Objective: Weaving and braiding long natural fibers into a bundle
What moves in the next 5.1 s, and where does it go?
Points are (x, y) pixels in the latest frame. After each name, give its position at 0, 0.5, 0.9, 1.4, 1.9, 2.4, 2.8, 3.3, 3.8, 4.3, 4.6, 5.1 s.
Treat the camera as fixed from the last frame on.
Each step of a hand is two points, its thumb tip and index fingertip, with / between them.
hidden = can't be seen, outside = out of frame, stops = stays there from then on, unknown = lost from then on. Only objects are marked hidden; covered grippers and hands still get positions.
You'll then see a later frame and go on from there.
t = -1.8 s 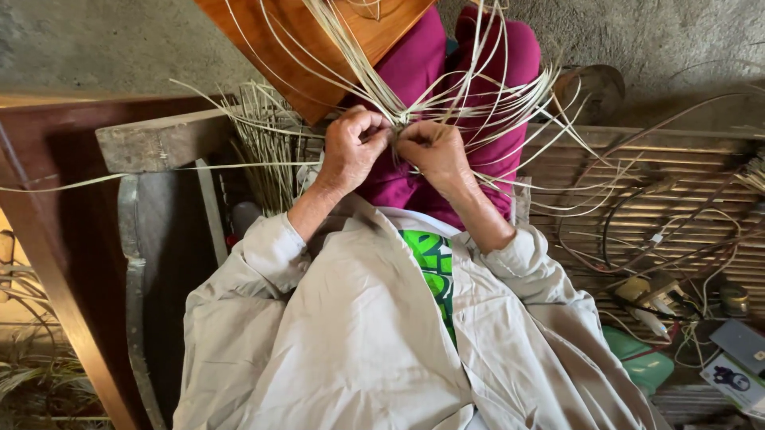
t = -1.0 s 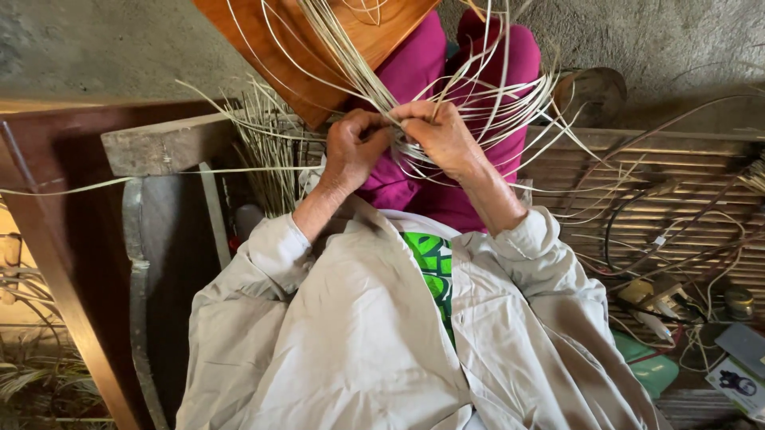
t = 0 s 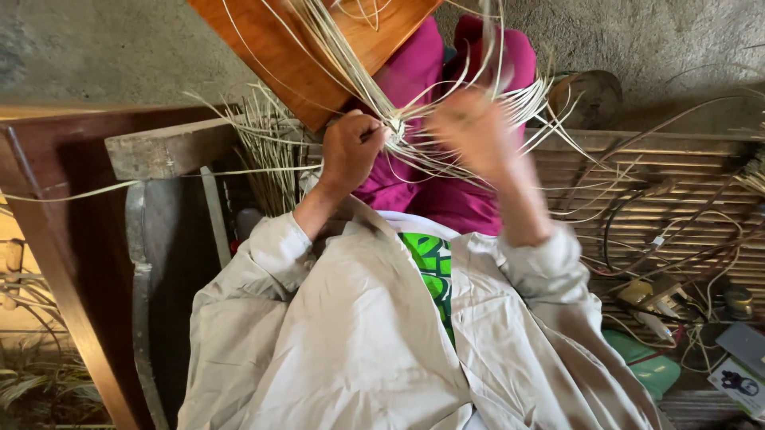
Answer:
left hand: (391, 134)/(384, 133) (396, 135)/(386, 136) (379, 113)/(379, 118) (378, 122)/(367, 130) (394, 134)/(383, 124) (395, 132)/(386, 117) (376, 122)/(376, 116) (389, 135)/(377, 130) (389, 135)/(380, 136) stops
right hand: (430, 121)/(446, 123) (390, 196)/(374, 184) (401, 165)/(396, 150) (397, 161)/(395, 149) (393, 148)/(395, 122) (394, 139)/(390, 124) (391, 142)/(389, 126) (396, 151)/(402, 148) (408, 167)/(414, 138) (395, 123)/(393, 121) (415, 141)/(413, 144) (395, 161)/(388, 151)

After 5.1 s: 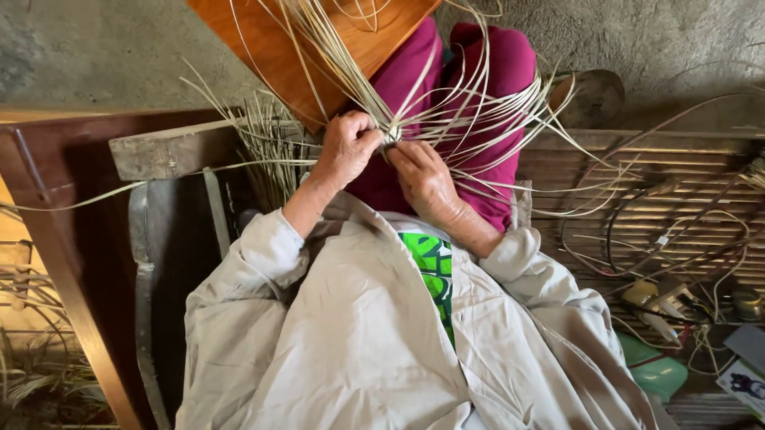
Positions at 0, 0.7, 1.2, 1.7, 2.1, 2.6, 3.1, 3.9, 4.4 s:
left hand: (384, 136)/(377, 139) (389, 141)/(387, 136) (391, 144)/(393, 139) (393, 145)/(395, 138) (386, 136)/(384, 137) stops
right hand: (395, 161)/(389, 152) (388, 131)/(384, 124) (391, 132)/(385, 127) (393, 129)/(390, 130) (383, 168)/(383, 144) (436, 138)/(440, 144) (399, 161)/(393, 151) (399, 128)/(384, 122) (396, 135)/(395, 126)

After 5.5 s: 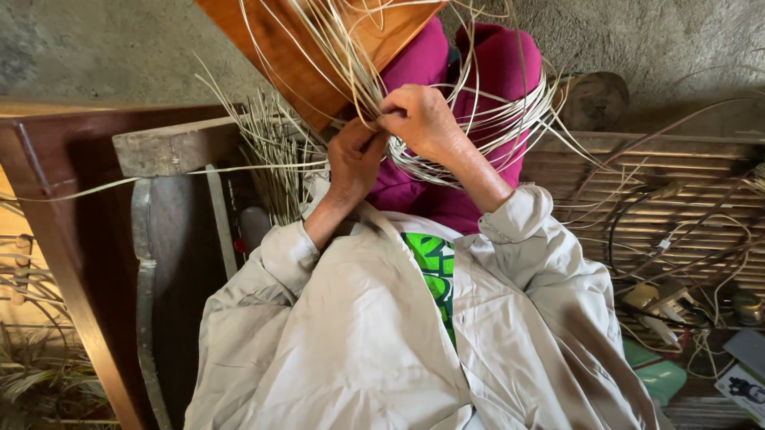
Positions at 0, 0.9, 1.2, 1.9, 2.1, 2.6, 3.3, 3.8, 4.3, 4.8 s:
bundle of pale woven fibers: (391, 139) (395, 142) (398, 137) (401, 141) (405, 138) (402, 162) (400, 116) (401, 119) stops
left hand: (388, 131)/(391, 126) (396, 138)/(386, 138) (398, 136)/(388, 134) (327, 124)/(294, 141) (389, 189)/(386, 183) (351, 74)/(357, 48) outside (390, 122)/(389, 116) (393, 128)/(389, 125) (391, 124)/(385, 124)
right hand: (383, 122)/(380, 113) (548, 108)/(568, 88) (395, 171)/(397, 157) (410, 176)/(412, 151) (412, 174)/(411, 153) (409, 190)/(404, 173) (404, 150)/(410, 143) (398, 145)/(403, 140) (413, 139)/(418, 137) (404, 146)/(410, 139)

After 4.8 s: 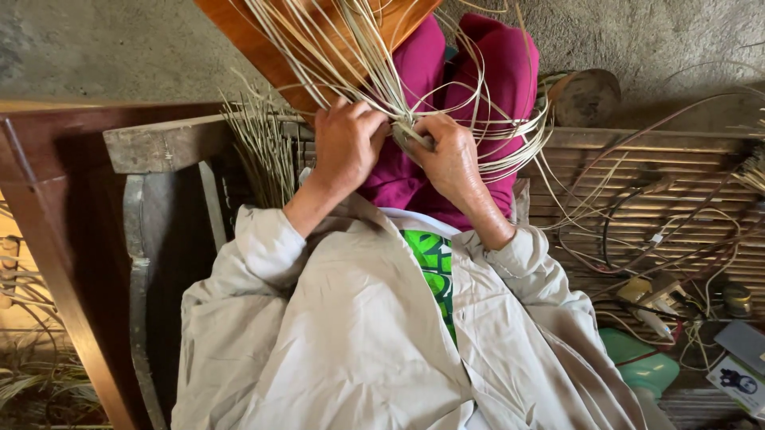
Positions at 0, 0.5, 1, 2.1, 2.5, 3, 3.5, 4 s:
bundle of pale woven fibers: (404, 122) (404, 125) (407, 129) (408, 136) (405, 131) (403, 136) (398, 141) (401, 126)
left hand: (392, 123)/(386, 122) (398, 123)/(392, 122) (399, 130)/(389, 125) (398, 147)/(397, 139) (398, 147)/(400, 137) (392, 141)/(385, 151) (390, 145)/(387, 140) (393, 138)/(389, 135)
right hand: (405, 145)/(412, 138) (408, 161)/(412, 151) (421, 151)/(426, 144) (401, 168)/(404, 162) (413, 136)/(404, 128) outside (405, 130)/(412, 144) (405, 140)/(415, 137)

